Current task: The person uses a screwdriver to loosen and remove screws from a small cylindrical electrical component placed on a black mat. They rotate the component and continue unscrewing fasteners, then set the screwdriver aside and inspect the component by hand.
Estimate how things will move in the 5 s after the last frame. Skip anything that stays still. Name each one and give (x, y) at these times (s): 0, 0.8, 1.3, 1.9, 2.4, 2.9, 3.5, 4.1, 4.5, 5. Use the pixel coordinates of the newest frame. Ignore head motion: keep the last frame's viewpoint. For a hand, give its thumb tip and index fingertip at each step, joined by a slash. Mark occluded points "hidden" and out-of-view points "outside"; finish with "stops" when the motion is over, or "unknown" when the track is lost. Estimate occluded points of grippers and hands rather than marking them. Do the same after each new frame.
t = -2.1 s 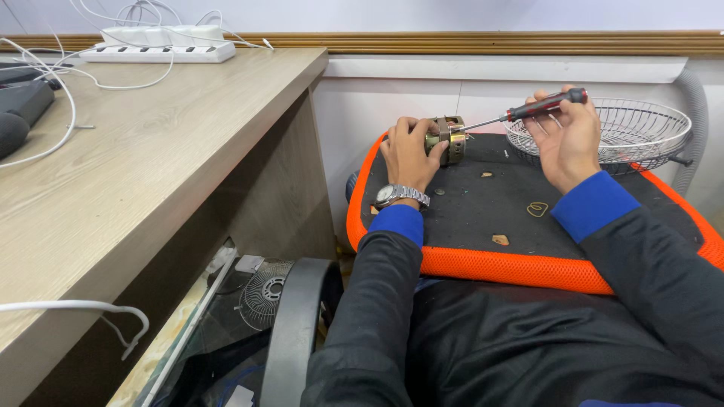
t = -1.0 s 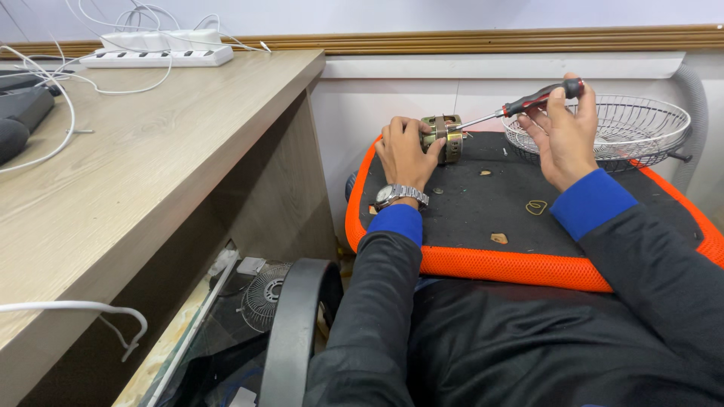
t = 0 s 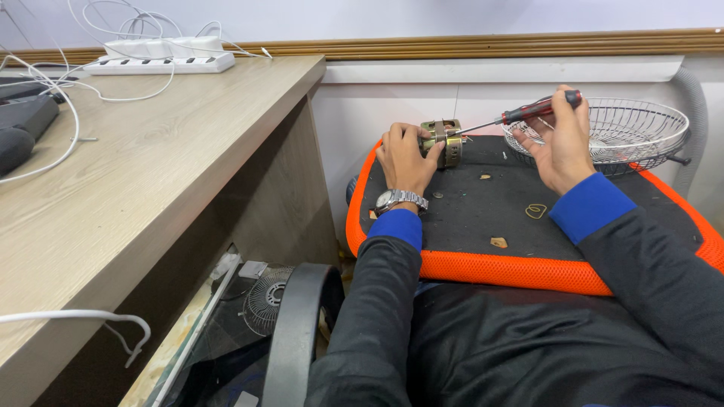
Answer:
left hand: (441, 145)/(427, 137) (444, 152)/(421, 134) (444, 157)/(427, 133) (446, 166)/(421, 122) (452, 167)/(421, 129) (460, 170)/(422, 131) (460, 172)/(421, 124) (460, 161)/(424, 128) stops
right hand: (560, 100)/(560, 94) (557, 97)/(561, 91) (561, 97)/(562, 93) (550, 100)/(574, 72) (559, 103)/(569, 88) (576, 96)/(574, 91) (565, 95)/(570, 80) stops

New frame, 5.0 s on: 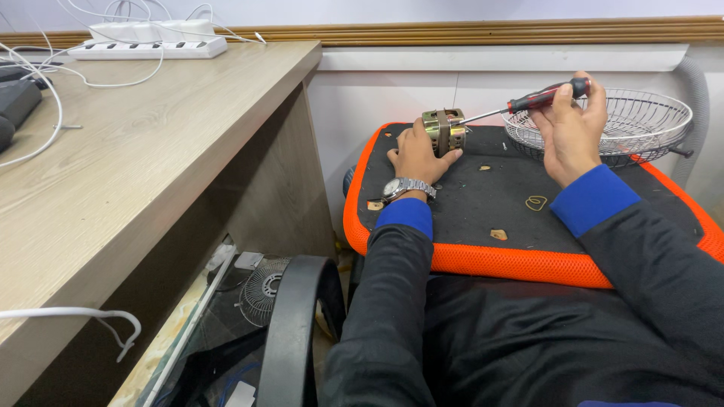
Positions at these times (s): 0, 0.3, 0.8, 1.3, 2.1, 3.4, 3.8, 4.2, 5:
left hand: (460, 157)/(424, 121) (460, 154)/(424, 120) (440, 125)/(423, 124) stops

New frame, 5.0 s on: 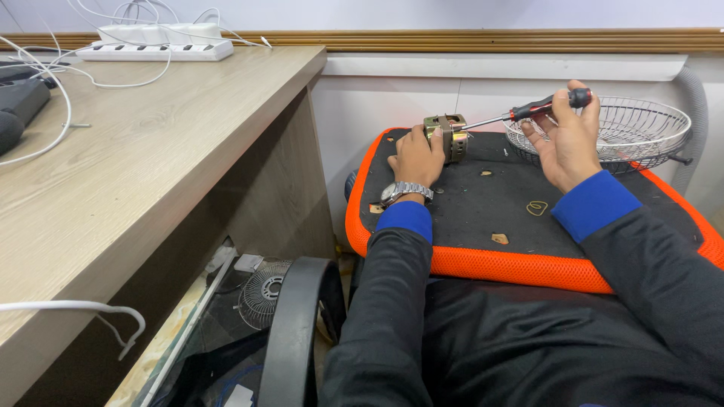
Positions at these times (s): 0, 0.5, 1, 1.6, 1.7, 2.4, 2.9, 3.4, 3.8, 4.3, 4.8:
left hand: (438, 133)/(423, 128) (459, 157)/(426, 127) stops
right hand: (560, 100)/(571, 89) (562, 96)/(572, 86) (566, 97)/(570, 85) (562, 94)/(572, 84) (564, 95)/(574, 79) (568, 91)/(573, 83) (574, 90)/(574, 79) (567, 95)/(575, 81) (567, 96)/(571, 81) (568, 100)/(573, 90) (564, 91)/(577, 76)

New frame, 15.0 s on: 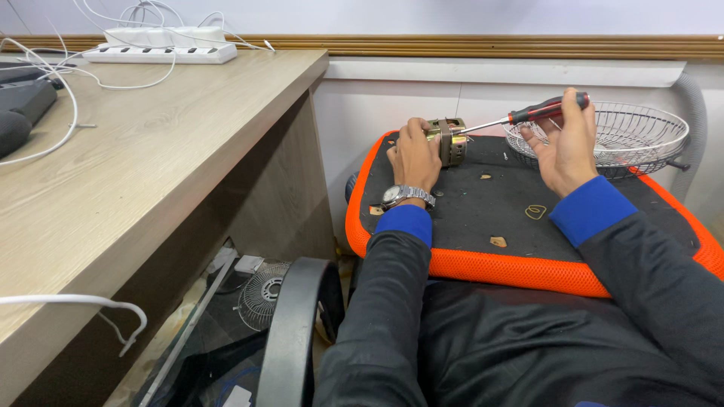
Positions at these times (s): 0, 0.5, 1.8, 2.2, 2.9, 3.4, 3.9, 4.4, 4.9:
left hand: (437, 139)/(425, 125) (456, 164)/(426, 129) stops
right hand: (568, 101)/(567, 96) (562, 100)/(573, 89) (564, 97)/(574, 83) (563, 98)/(566, 92) (565, 101)/(566, 94) (567, 98)/(568, 94) (567, 101)/(568, 88) stops

